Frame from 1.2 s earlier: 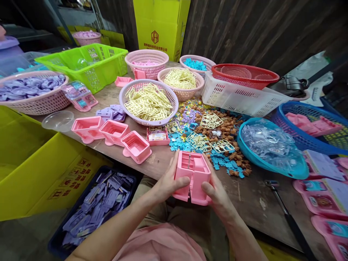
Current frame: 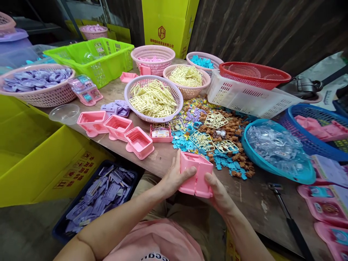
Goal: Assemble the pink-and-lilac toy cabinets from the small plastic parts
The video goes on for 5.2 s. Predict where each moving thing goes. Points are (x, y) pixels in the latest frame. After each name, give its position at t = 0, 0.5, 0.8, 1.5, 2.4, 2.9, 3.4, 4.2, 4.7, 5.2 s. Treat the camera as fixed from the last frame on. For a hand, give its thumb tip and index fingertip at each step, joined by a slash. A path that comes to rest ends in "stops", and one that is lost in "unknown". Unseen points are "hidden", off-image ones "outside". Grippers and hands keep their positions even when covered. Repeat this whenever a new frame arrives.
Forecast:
pink toy cabinet shell: (196, 175) (196, 176) (198, 177) (201, 173) (193, 175) (196, 180) (200, 181) (183, 174) (184, 170) (179, 165)
right hand: (205, 171)/(198, 155) (204, 169)/(195, 158) (204, 170)/(195, 161) (205, 174)/(214, 155) (200, 192)/(204, 155) (201, 198)/(210, 165) (223, 198)/(211, 157) (198, 185)/(200, 147) (187, 187)/(202, 162) (284, 209)/(276, 211)

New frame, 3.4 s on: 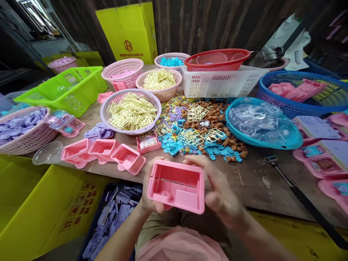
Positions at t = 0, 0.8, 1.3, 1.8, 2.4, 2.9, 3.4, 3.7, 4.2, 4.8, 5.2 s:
pink toy cabinet shell: (176, 186) (171, 181) (174, 175) (172, 169) (175, 168) (176, 169) (163, 177) (165, 172) (160, 174) (167, 176) (168, 162)
small black-handled hammer: (302, 197) (302, 197) (302, 197) (290, 187) (208, 181) (207, 195) (217, 190) (204, 182) (197, 175) (243, 172) (308, 197)
right hand: (197, 199)/(186, 158) (180, 190)/(175, 150) (179, 192)/(189, 161) (285, 181)/(278, 185) (210, 181)/(197, 165) (207, 194)/(193, 176) (216, 186)/(205, 170) (203, 181)/(192, 166) (191, 182)/(177, 165) (236, 171)/(229, 157) (295, 185)/(293, 175)

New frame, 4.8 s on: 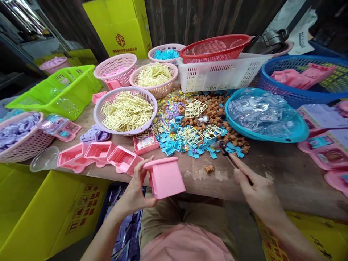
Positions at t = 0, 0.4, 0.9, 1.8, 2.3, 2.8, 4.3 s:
pink toy cabinet shell: (165, 178) (165, 164) (178, 169) (198, 179) (195, 178) (189, 173) (205, 169)
pink toy cabinet shell: (125, 160) (125, 160) (125, 160) (125, 160) (135, 166) (169, 166) (169, 166)
pink toy cabinet shell: (99, 152) (99, 152) (99, 152) (99, 152) (99, 152) (102, 152) (140, 168)
pink toy cabinet shell: (72, 156) (72, 156) (72, 156) (72, 156) (72, 156) (70, 159) (103, 162)
small black-handled hammer: (245, 173) (314, 193) (325, 217) stops
left hand: (158, 196)/(150, 162) (158, 170)/(158, 157) (161, 165)/(174, 169) (173, 175)/(167, 150) (135, 165)/(134, 172) (105, 150)/(97, 145) (137, 156)/(129, 139)
right hand: (237, 169)/(230, 154) (300, 179)/(299, 169) (203, 184)/(210, 162) (208, 181)/(216, 158) (210, 174)/(208, 171) (197, 178)/(194, 171) (232, 167)/(223, 163)

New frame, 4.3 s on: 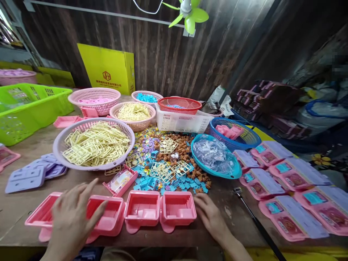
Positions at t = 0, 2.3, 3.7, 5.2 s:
pink toy cabinet shell: (48, 212) (44, 195) stops
bunch of cream lattice frames: hidden (179, 160) (182, 163) (162, 170)
left hand: (105, 199)/(101, 176) (159, 123)/(161, 119) (115, 131)/(120, 129) unknown
right hand: (200, 203)/(193, 199) (182, 156)/(179, 158) (184, 158)/(184, 159) (166, 168)/(169, 169)

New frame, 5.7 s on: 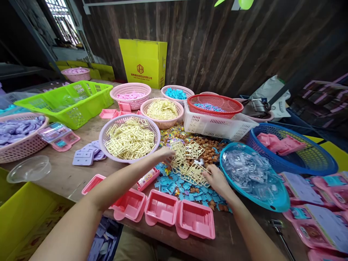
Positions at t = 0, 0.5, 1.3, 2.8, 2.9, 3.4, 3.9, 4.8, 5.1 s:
bunch of cream lattice frames: (196, 174) (200, 174) (181, 168) (174, 175) (181, 174) (197, 177) (198, 177) (180, 183) (197, 176)
left hand: (178, 155)/(176, 157) (176, 160)/(169, 161) (157, 159)/(158, 154) (165, 161)/(167, 165) (156, 165)/(155, 163) (144, 175)/(145, 170) (145, 176)/(144, 172) (183, 175)/(184, 180) (186, 169)/(189, 168)
right hand: (203, 171)/(208, 175) (208, 167)/(210, 171) (184, 162)/(185, 166) (176, 171)/(176, 175) (184, 169)/(187, 174) (200, 174)/(201, 175) (200, 176)/(201, 174) (181, 185)/(175, 184) (201, 172)/(197, 171)

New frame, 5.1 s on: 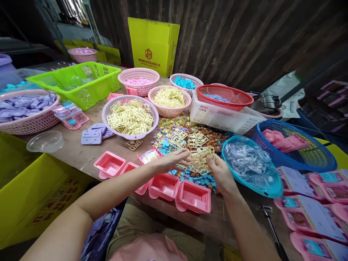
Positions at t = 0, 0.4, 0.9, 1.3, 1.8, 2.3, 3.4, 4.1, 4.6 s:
bunch of cream lattice frames: (201, 159) (198, 160) (194, 159) (211, 160) (213, 165) (197, 186) (194, 193) stops
left hand: (192, 152)/(193, 153) (195, 155)/(199, 155) (195, 155)/(196, 155) (177, 159)/(176, 160) (176, 175)/(178, 169) (186, 168)/(188, 169) (185, 192)/(191, 184) (194, 200)/(194, 181) (176, 163)/(179, 159)
right hand: (205, 156)/(200, 156) (202, 156)/(203, 153) (199, 156)/(198, 151) (208, 157)/(206, 150) (210, 164)/(210, 159) (203, 184)/(197, 187) (206, 195)/(197, 192) (196, 191)/(194, 176) (197, 165)/(196, 159)

